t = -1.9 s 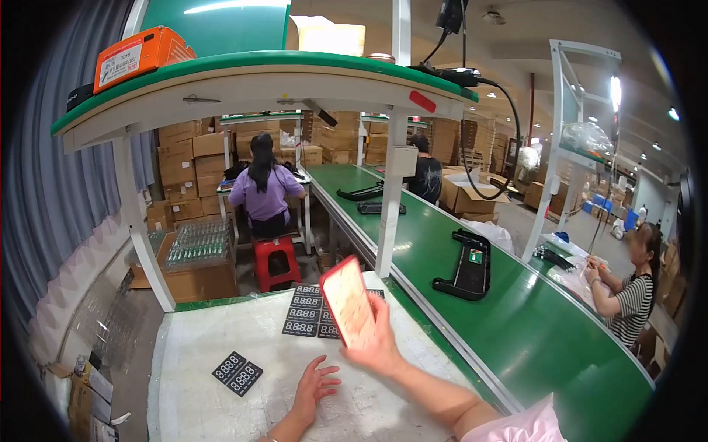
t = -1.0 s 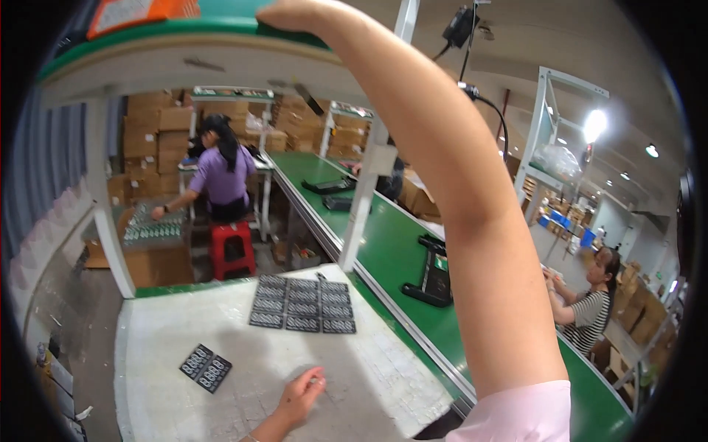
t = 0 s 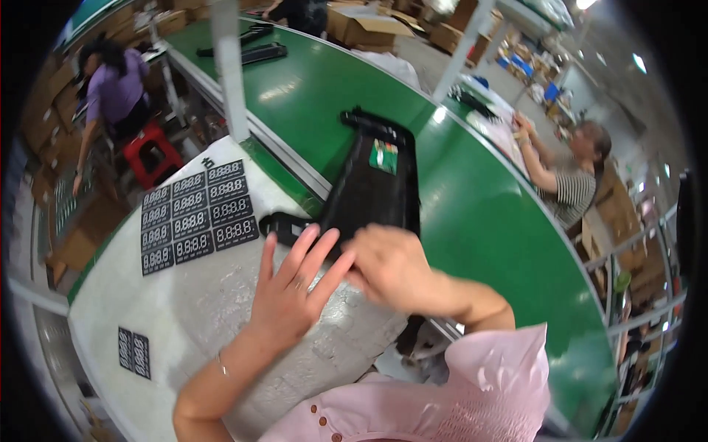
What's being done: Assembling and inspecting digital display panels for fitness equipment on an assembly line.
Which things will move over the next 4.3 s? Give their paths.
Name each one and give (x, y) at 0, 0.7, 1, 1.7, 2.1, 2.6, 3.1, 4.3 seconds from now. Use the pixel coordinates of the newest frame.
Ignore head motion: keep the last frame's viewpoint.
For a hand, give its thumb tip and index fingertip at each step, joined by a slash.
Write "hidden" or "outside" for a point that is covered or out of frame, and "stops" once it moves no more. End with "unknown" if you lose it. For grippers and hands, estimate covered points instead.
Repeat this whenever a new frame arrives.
black plastic console housing: (374, 188) (210, 340) (240, 367) (230, 387) stops
black digit display sticker: (126, 348) (126, 348) (126, 348) (132, 346) (133, 340) (141, 346) (135, 335) (187, 273)
black digit display sticker: (142, 355) (142, 355) (142, 355) (150, 352) (154, 346) (163, 350) (160, 346) (145, 351)
left hand: (326, 282)/(343, 254) outside/(137, 437) outside (142, 344)/(107, 309) (148, 342)/(109, 305) (148, 343)/(116, 317) (153, 347)/(115, 318) (138, 354)/(102, 318)
right hand: (344, 272)/(353, 254) (318, 254)/(308, 240) (251, 386)/(211, 339) (145, 309)/(134, 294) (136, 327)/(120, 305) (142, 335)/(127, 314) (146, 338)/(129, 311) (190, 260)/(186, 242)

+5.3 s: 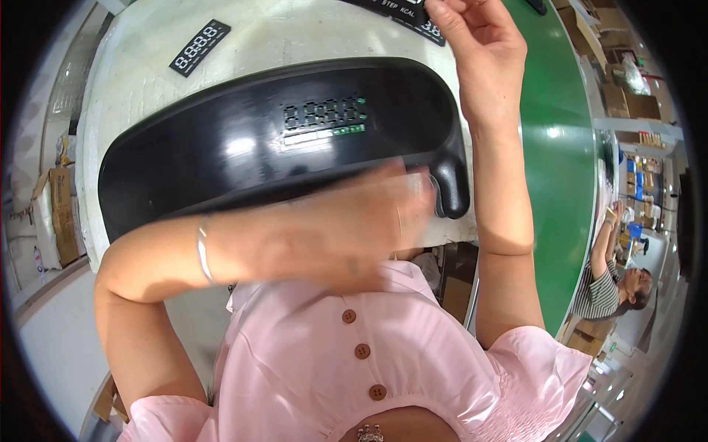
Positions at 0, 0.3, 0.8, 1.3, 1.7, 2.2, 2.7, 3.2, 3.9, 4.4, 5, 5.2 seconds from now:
black plastic console housing: (282, 138) (282, 138) (263, 144) (259, 147) (255, 146) (255, 147) (253, 147) (257, 146) (258, 145) (263, 140) (271, 135) (270, 136)
black digit display sticker: (396, 8) (352, 34) (337, 116) (342, 118) (344, 116) (344, 116) (344, 116) (344, 117) (337, 121) (335, 124) stops
left hand: (378, 259)/(398, 236) (338, 235)/(314, 232) (282, 194)/(268, 73) (283, 187)/(273, 72) (285, 181)/(278, 66) (284, 179)/(279, 67) (285, 180)/(281, 67) (286, 181)/(275, 73) (272, 194)/(274, 115) (271, 197)/(273, 128) (264, 202)/(273, 132) (260, 202)/(273, 132)
right hand: (432, 2)/outside (400, 54)/(403, 18) (380, 110)/(372, 78) (380, 114)/(374, 85) (384, 111)/(375, 81) (386, 110)/(374, 80) (383, 113)/(373, 82) (381, 112)/(373, 82) (381, 116)/(371, 85) (375, 116)/(370, 89) (364, 114)/(372, 87) (363, 115)/(372, 82)

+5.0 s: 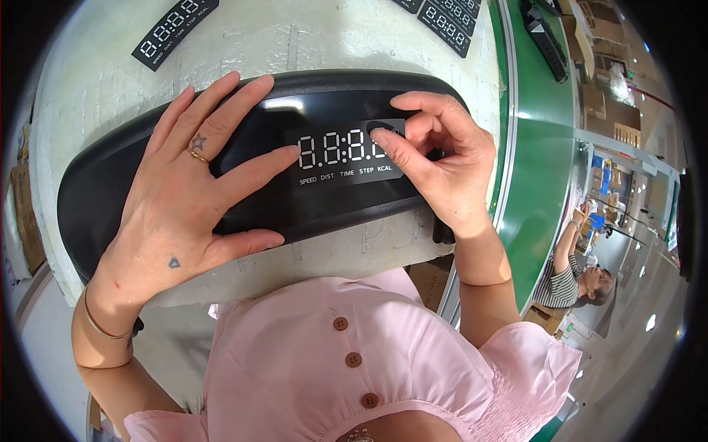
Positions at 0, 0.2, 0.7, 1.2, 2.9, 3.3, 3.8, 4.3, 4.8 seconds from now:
black plastic console housing: (268, 158) (268, 160) (269, 161) (266, 163) (289, 140) (274, 146) (310, 116) (288, 124) (255, 158)
black digit display sticker: (347, 151) (347, 153) (346, 153) (345, 155) (316, 147) (318, 133) (378, 103) (363, 114) (295, 147)
left hand: (264, 240)/(271, 155) (258, 240)/(271, 156) (255, 239)/(275, 155) (259, 241)/(271, 158) (238, 247)/(261, 157) (242, 247)/(269, 149) (258, 216)/(299, 124) (249, 226)/(287, 139) (219, 181)/(197, 90)
right hand: (378, 137)/(393, 107) (377, 137)/(395, 102) (376, 135)/(397, 107) (376, 136)/(394, 107) (348, 192)/(358, 72) (348, 107)/(357, 65) (425, 113)/(416, 35) (365, 138)/(371, 32) (187, 148)/(218, 93)

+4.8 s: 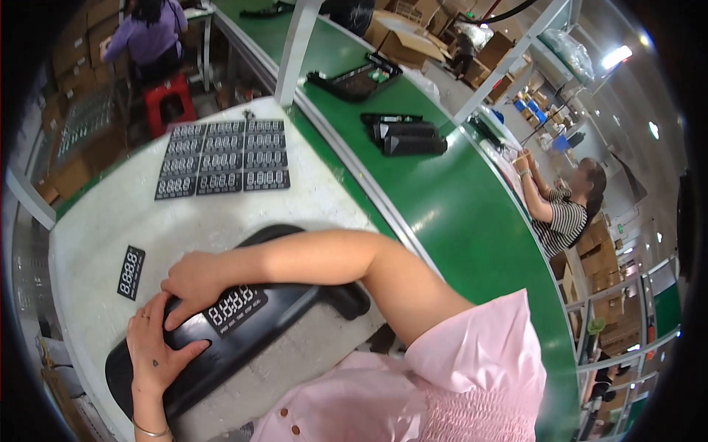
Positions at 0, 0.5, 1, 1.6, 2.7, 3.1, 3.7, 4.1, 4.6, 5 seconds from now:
black plastic console housing: (221, 326) (246, 252) (490, 204) (500, 241) (500, 241) (500, 241) hidden hidden hidden hidden
black plastic console housing: (357, 81) (357, 81) (357, 81) (357, 81) (257, 111) (227, 300) (225, 314) (219, 325) stops
black digit display sticker: (236, 308) (280, 265) hidden hidden hidden hidden hidden hidden hidden hidden
black digit display sticker: (131, 272) (131, 272) (131, 272) (131, 272) (131, 272) (131, 272) (131, 272) (139, 258) (137, 256) (155, 237)
left hand: (201, 344)/(163, 296) (182, 303)/(165, 218) (235, 315)/(239, 266) (249, 270)/(245, 237) (90, 201)/(74, 169) (120, 385)/(90, 362) (163, 403)/(115, 356) (144, 273)/(120, 231) (147, 269)/(127, 235) (112, 306)/(92, 261)
right hand: (175, 331)/(180, 295) (205, 279)/(213, 221) (492, 221)/(506, 220) (405, 143)/(413, 122) (428, 152)/(473, 98) (296, 228)/(296, 199) (374, 187)/(383, 162) (149, 234)/(138, 215) (140, 237)/(133, 228) (159, 161)/(162, 154)

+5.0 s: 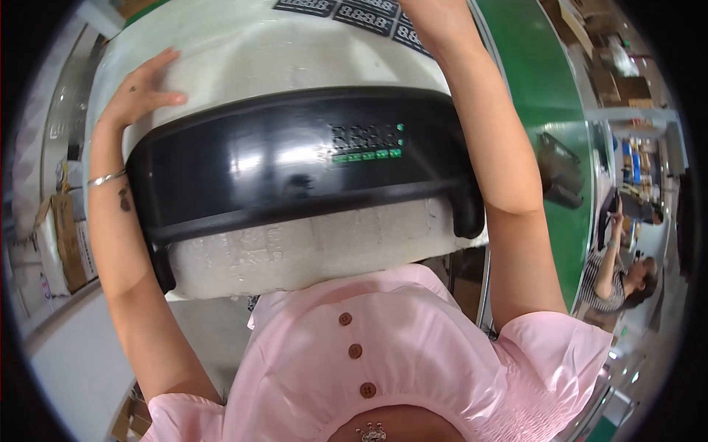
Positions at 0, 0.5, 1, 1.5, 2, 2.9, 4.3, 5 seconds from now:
black plastic console housing: (301, 160) (301, 160) (301, 160) (313, 152) (315, 147) (316, 146) (325, 154) (326, 152)
black digit display sticker: (278, 37) (340, 21) (419, 16) (396, 120) (404, 123) (407, 125) (399, 127) (399, 123)
left hand: (178, 103)/(175, 53) (423, 294)/(452, 265) (429, 282)/(437, 264) (324, 177)/(356, 75) (325, 167)/(360, 66) (323, 166)/(359, 62) (323, 182)/(347, 117) (310, 180)/(350, 116)
right hand: outside (384, 2)/outside (438, 14)/outside (432, 118)/(427, 95) (437, 121)/(431, 96) (438, 119)/(432, 92) (427, 124)/(425, 106) (428, 120)/(437, 108)

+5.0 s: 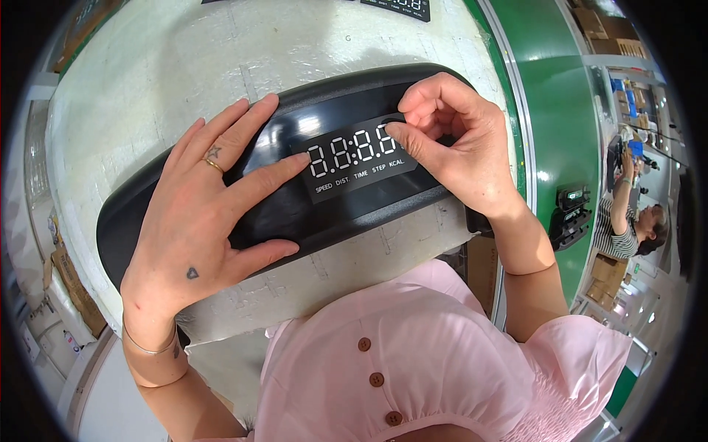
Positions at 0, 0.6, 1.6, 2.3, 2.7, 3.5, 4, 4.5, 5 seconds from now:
black plastic console housing: (285, 171) (285, 171) (294, 176) (296, 162) (350, 147) (555, 63) (602, 105) stops
black digit display sticker: (354, 157) (353, 154) (353, 155) (297, 136) (371, 147) hidden hidden hidden hidden
sheet of digit display stickers: (389, 6) (389, 6) (389, 6) (389, 6) (389, 6) (389, 6) (389, 6) outside hidden
left hand: (269, 247)/(290, 161) (268, 245)/(290, 161) (267, 251)/(294, 159) (230, 248)/(248, 198) (171, 230)/(141, 146) (151, 99)/(117, 88) (135, 138)/(123, 93) (162, 116)/(144, 95) unknown
right hand: (395, 130)/(404, 113) (394, 129)/(402, 107) (390, 119)/(403, 59) (289, 173)/(272, 88) (292, 139)/(293, 84) (551, 72)/(563, 67) outside outside unknown

